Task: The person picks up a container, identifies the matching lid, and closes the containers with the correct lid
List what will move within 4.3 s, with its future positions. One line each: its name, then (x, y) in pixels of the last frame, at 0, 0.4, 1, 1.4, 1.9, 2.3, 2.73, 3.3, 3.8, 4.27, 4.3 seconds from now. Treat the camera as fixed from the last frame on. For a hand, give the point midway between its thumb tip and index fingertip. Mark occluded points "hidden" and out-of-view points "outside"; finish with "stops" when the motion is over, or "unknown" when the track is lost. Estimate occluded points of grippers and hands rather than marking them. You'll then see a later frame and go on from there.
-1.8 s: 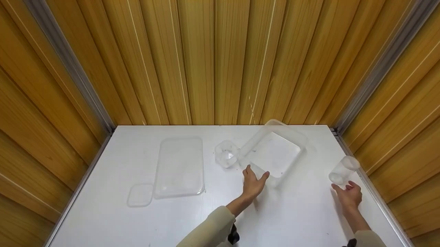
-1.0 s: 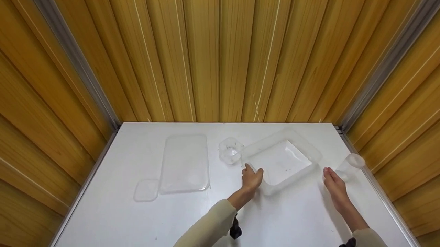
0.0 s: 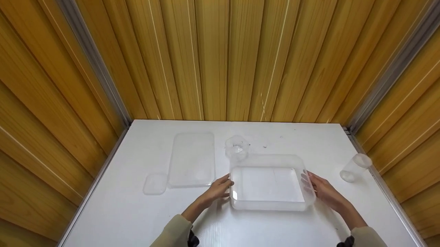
large clear rectangular container: (271, 183) (262, 183) (260, 184) stops
large clear rectangular lid: (192, 159) (192, 159) (192, 159) (192, 159) (192, 159) (194, 154) (194, 152) (192, 152) (185, 149) (189, 128) (191, 126)
left hand: (235, 180) (227, 181) (225, 183) (207, 189) (188, 185) (188, 182) (190, 180) (185, 176) (175, 165) (179, 154) (179, 154)
right hand: (310, 176) (301, 175) (300, 178) (299, 179) (299, 179) (300, 180) (299, 182) (299, 180) (297, 178) (305, 172) (305, 172)

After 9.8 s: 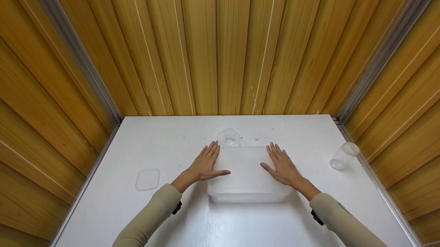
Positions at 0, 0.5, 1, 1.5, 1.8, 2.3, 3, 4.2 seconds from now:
large clear rectangular container: (248, 188) (248, 188) (248, 188) (250, 184) (252, 185) (270, 174) (283, 153) (288, 147)
large clear rectangular lid: (247, 170) (246, 170) (248, 171) (248, 170) (251, 171) (270, 163) (284, 143) (289, 137)
left hand: (228, 160) (230, 162) (220, 158) (217, 179) (220, 181) (238, 168) (253, 151) (245, 157)
right hand: (269, 157) (266, 159) (282, 160) (291, 176) (298, 179) (316, 175) (327, 158) (314, 172)

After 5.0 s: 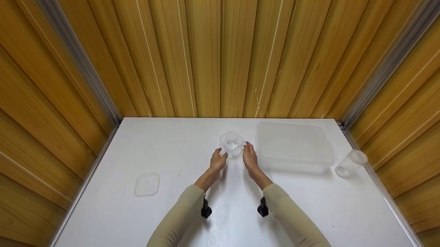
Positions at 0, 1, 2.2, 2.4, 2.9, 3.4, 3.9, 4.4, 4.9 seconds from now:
small clear square container: (232, 144) (230, 149) (233, 165) (233, 170) (237, 180) stops
left hand: (227, 153) (222, 147) (227, 169) (227, 174) (230, 184) (230, 184) (178, 174) (133, 187) (139, 187)
right hand: (250, 146) (245, 153) (248, 171) (248, 176) (253, 185) (252, 186) (254, 189) (251, 185) (248, 190)

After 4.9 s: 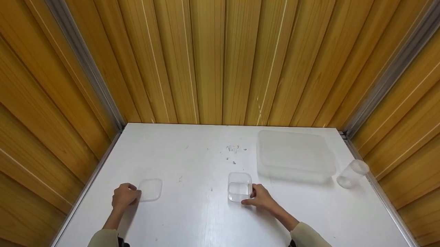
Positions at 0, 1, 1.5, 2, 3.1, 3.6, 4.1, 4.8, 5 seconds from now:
small clear square lid: (149, 189) (173, 176) (205, 146) (240, 170) (242, 173) (241, 177) (240, 181) stops
left hand: (140, 193) (167, 180) (201, 157) (230, 174) (232, 172) (233, 177) (231, 182) stops
right hand: (249, 199) (258, 199) (266, 181) (261, 175) (259, 175) (257, 179) (255, 185) stops

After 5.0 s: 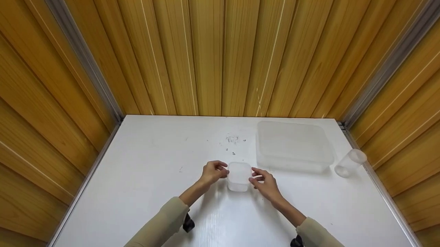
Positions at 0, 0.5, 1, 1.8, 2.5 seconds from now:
small clear square container: (239, 180) (239, 180) (239, 179) (238, 178) (230, 156)
small clear square lid: (239, 172) (239, 172) (239, 172) (238, 170) (230, 150)
left hand: (231, 172) (232, 173) (231, 174) (229, 174) (224, 155)
right hand: (254, 176) (254, 177) (256, 174) (254, 181) (245, 160)

